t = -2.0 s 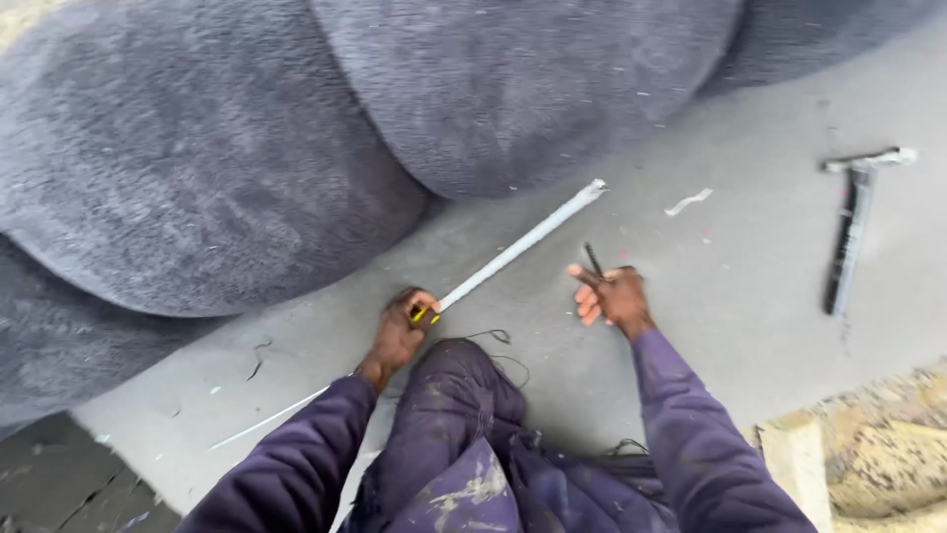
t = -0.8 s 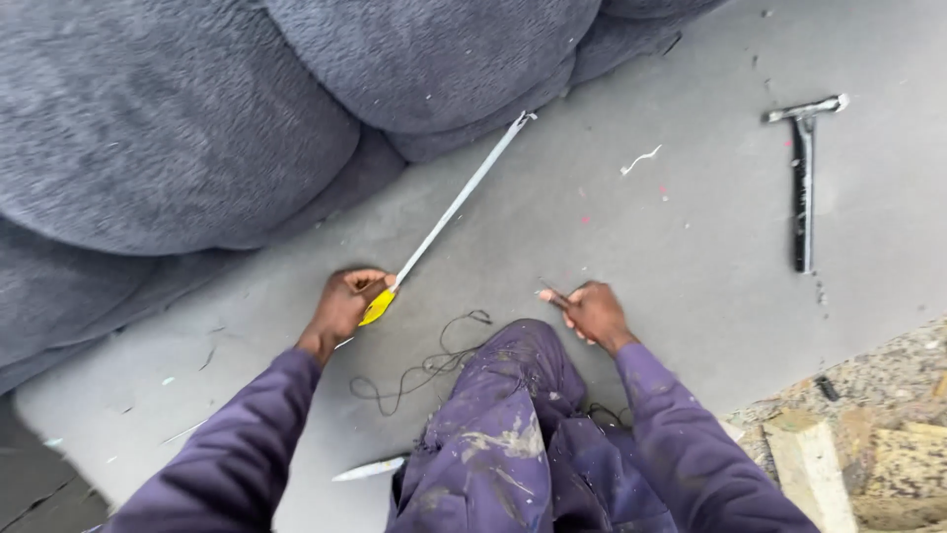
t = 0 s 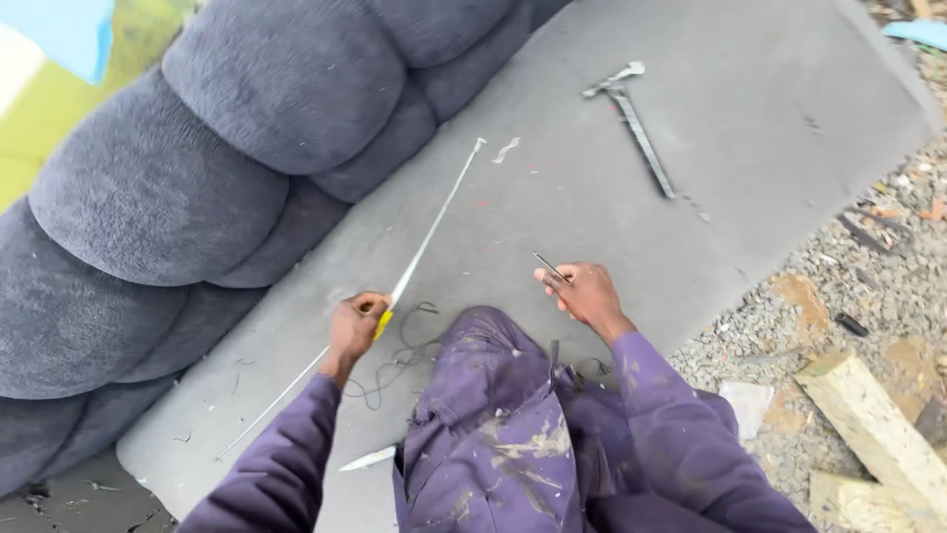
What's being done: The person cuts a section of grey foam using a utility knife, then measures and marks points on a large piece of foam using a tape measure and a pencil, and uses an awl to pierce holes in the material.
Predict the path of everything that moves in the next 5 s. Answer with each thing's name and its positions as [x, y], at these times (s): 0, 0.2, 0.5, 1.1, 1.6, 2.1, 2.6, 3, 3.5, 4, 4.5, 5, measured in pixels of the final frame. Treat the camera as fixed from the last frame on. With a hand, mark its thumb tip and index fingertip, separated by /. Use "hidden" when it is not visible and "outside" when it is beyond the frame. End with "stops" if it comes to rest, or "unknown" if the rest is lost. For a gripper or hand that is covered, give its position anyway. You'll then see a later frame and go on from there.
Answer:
yellow tape measure: [382, 320] [501, 329] [596, 387] [477, 265] [461, 244] [457, 242] [472, 252] [426, 189] [436, 176] stops
thin dark hacksaw blade: [559, 275] [685, 338] [828, 434] [602, 234] [513, 181] [516, 181] [547, 195] [644, 263] [601, 267] [592, 238] [555, 174] [545, 176]
left hand: [383, 303]/[387, 305] [508, 325]/[503, 330] [610, 387]/[603, 390] [482, 237]/[486, 248] [470, 210]/[478, 227] [464, 207]/[472, 225] [477, 215]/[481, 229] [433, 172]/[429, 195] [444, 163]/[435, 179] [444, 156]/[430, 168] stops
right hand: [539, 277]/[552, 300] [664, 332]/[660, 356] [810, 417]/[786, 420] [564, 207]/[573, 238] [503, 187]/[523, 203] [496, 191]/[526, 206] [529, 195]/[551, 214] [604, 242]/[617, 270] [572, 261]/[584, 281] [556, 222]/[558, 239] [491, 143]/[483, 137] [482, 151]/[476, 142]

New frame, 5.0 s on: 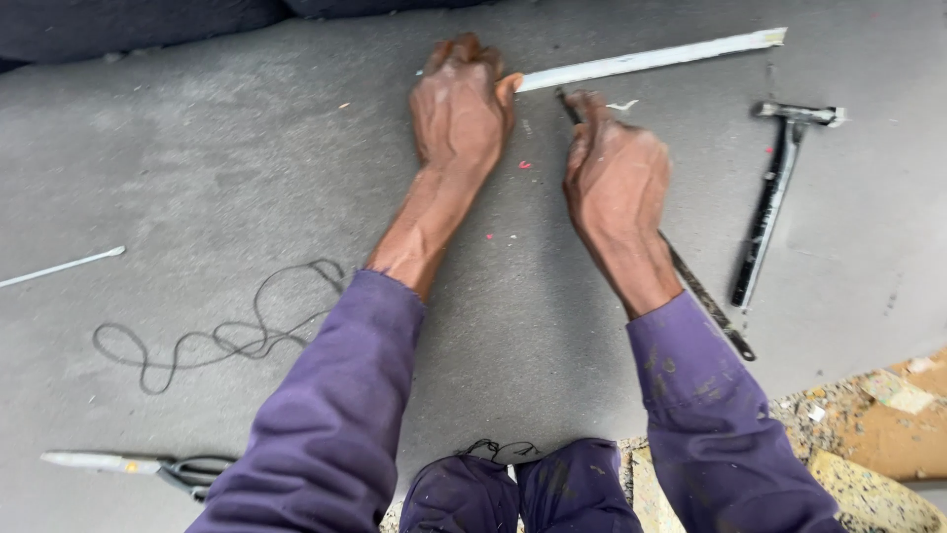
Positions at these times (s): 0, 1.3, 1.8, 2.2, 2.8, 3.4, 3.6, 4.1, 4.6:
yellow tape measure: [493, 87] [490, 77] [493, 78] [480, 62] [485, 57] [466, 258] [501, 319] [544, 368] [537, 366]
thin dark hacksaw blade: [654, 225] [662, 234] [663, 213] [665, 203] [670, 187] [786, 278] [874, 258] [804, 486] [721, 480]
black-handled hammer: [771, 197] [771, 197] [771, 197] [771, 197] [771, 197] [776, 191] [827, 200] [847, 286] [847, 286]
left hand: [523, 76]/[493, 81] [488, 42]/[493, 61] [488, 50]/[485, 44] [494, 40]/[488, 61] [473, 22]/[488, 45] [498, 253]/[474, 251] [536, 313]/[504, 317] [570, 362]/[541, 367] [562, 360]/[537, 363]
right hand: [591, 117]/[588, 93] [604, 133]/[584, 103] [599, 103]/[579, 85] [593, 95]/[575, 68] [606, 91]/[571, 70] [754, 265]/[775, 266] [832, 260]/[850, 264] [774, 462]/[768, 466] [723, 464]/[696, 462]

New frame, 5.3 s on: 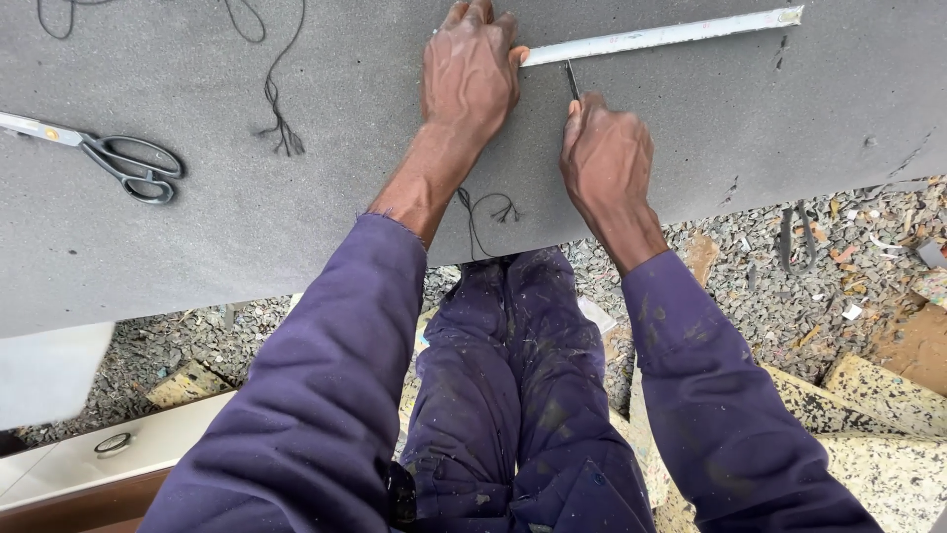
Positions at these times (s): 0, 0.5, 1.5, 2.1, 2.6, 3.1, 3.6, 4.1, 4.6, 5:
yellow tape measure: [502, 59] [496, 52] [504, 150] [515, 238] [513, 232] [510, 230] [511, 230] [515, 236] [508, 236] [482, 255]
thin dark hacksaw blade: [592, 155] [596, 144] [599, 328] [623, 411] [585, 319] [569, 295] [573, 304] [566, 312] [568, 314] [575, 323]
left hand: [529, 45]/[501, 34] [528, 30]/[492, 48] [525, 137]/[502, 100] [535, 235]/[514, 232] [536, 228]/[514, 229] [533, 225]/[513, 217] [534, 227]/[514, 221] [534, 229]/[510, 240] [530, 229]/[508, 241] [504, 256]/[493, 261]
right hand: [579, 104]/[582, 127] [584, 88]/[578, 132] [591, 286]/[587, 305] [604, 382]/[606, 394] [577, 293]/[579, 289] [563, 262]/[568, 257] [564, 266]/[569, 262] [560, 272]/[565, 269] [560, 275]/[563, 271] [562, 265]/[560, 286]

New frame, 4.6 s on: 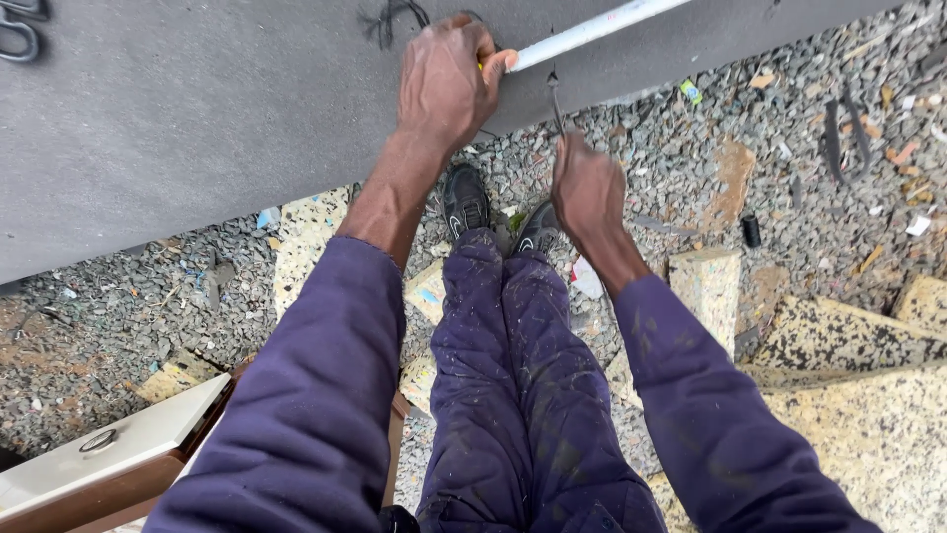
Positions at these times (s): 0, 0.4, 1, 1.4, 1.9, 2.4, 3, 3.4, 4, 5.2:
yellow tape measure: [484, 67] [447, 76] [252, 132] [255, 120] [251, 122] [231, 124] [244, 122] [244, 124] outside outside
thin dark hacksaw blade: [580, 192] [590, 194] [523, 330] [425, 281] [394, 227] [396, 226] [403, 264] [395, 271] outside outside
left hand: [512, 52]/[485, 73] [476, 71]/[464, 87] [280, 124]/[260, 130] [274, 113]/[265, 111] [258, 109]/[263, 114] [249, 113]/[252, 126] [252, 105]/[257, 117] [255, 108]/[255, 111] outside outside
right hand: [563, 138]/[567, 138] [562, 109]/[564, 152] [499, 252]/[507, 270] [399, 231]/[410, 250] [359, 188]/[379, 183] [367, 184]/[384, 179] [371, 238]/[390, 243] [365, 245]/[384, 252] outside outside

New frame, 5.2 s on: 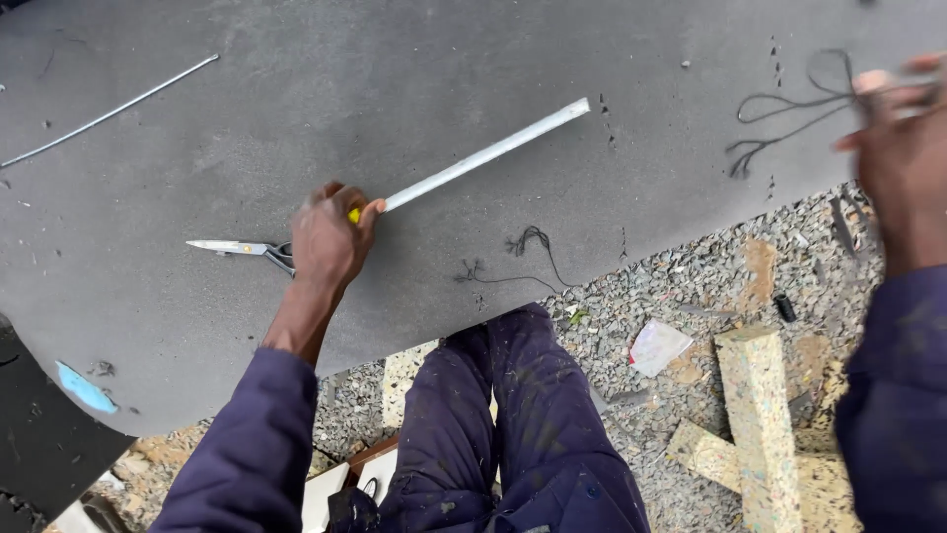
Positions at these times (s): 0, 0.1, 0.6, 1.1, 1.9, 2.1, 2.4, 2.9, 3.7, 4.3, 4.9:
yellow tape measure: [357, 215] [369, 195] [385, 193] [388, 182] [389, 182] [384, 177] [373, 173] [370, 171] outside outside outside
thin dark hacksaw blade: [906, 101] [805, 162] [567, 285] [527, 281] [483, 246] [499, 291] [478, 245] [472, 241] [485, 244] [406, 106] outside
left hand: [385, 199]/[368, 208] [396, 182]/[377, 197] [408, 182]/[388, 194] [407, 171]/[387, 176] [403, 168]/[383, 168] [401, 164]/[384, 176] [391, 160]/[370, 183] [389, 159]/[372, 183] outside outside outside
right hand: [865, 73]/[903, 70] [772, 138]/[772, 132] [546, 249]/[543, 279] [504, 250]/[503, 255] [450, 193]/[458, 216] [466, 222]/[468, 246] [438, 169]/[439, 201] [436, 167]/[437, 197] [463, 217]/[460, 235] [370, 58]/[392, 71] outside

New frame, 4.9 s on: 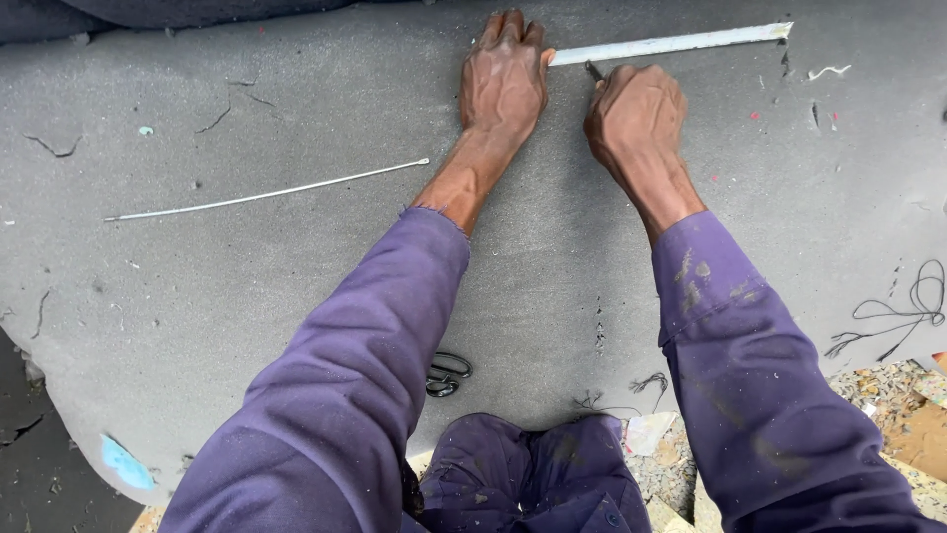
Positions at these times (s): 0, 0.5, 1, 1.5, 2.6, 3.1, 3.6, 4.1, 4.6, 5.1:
yellow tape measure: [533, 61] [528, 50] [521, 49] [514, 59] [274, 432] [293, 444] [368, 382] [367, 352] [378, 362] [373, 363]
thin dark hacksaw blade: [654, 160] [675, 146] [660, 160] [652, 388] [510, 402] [707, 375] outside outside [476, 520] [469, 529]
black-handled scissors: [441, 370] [441, 370] [441, 370] [441, 370] [431, 365] [680, 346] stops
left hand: [553, 52]/[532, 39] [549, 40]/[524, 41] [543, 38]/[516, 47] [537, 47]/[515, 56] [272, 414]/[280, 421] [315, 431]/[304, 439] [393, 372]/[366, 383] [383, 355]/[367, 339] [393, 360]/[378, 348] [388, 361]/[373, 355]
right hand: [632, 67]/[619, 100] [626, 35]/[605, 75] [596, 75]/[590, 96] [627, 357]/[626, 373] [424, 379]/[440, 363] [677, 351]/[698, 366] outside/[538, 529] outside/[561, 532] [466, 520]/[459, 518] [461, 523]/[453, 530]

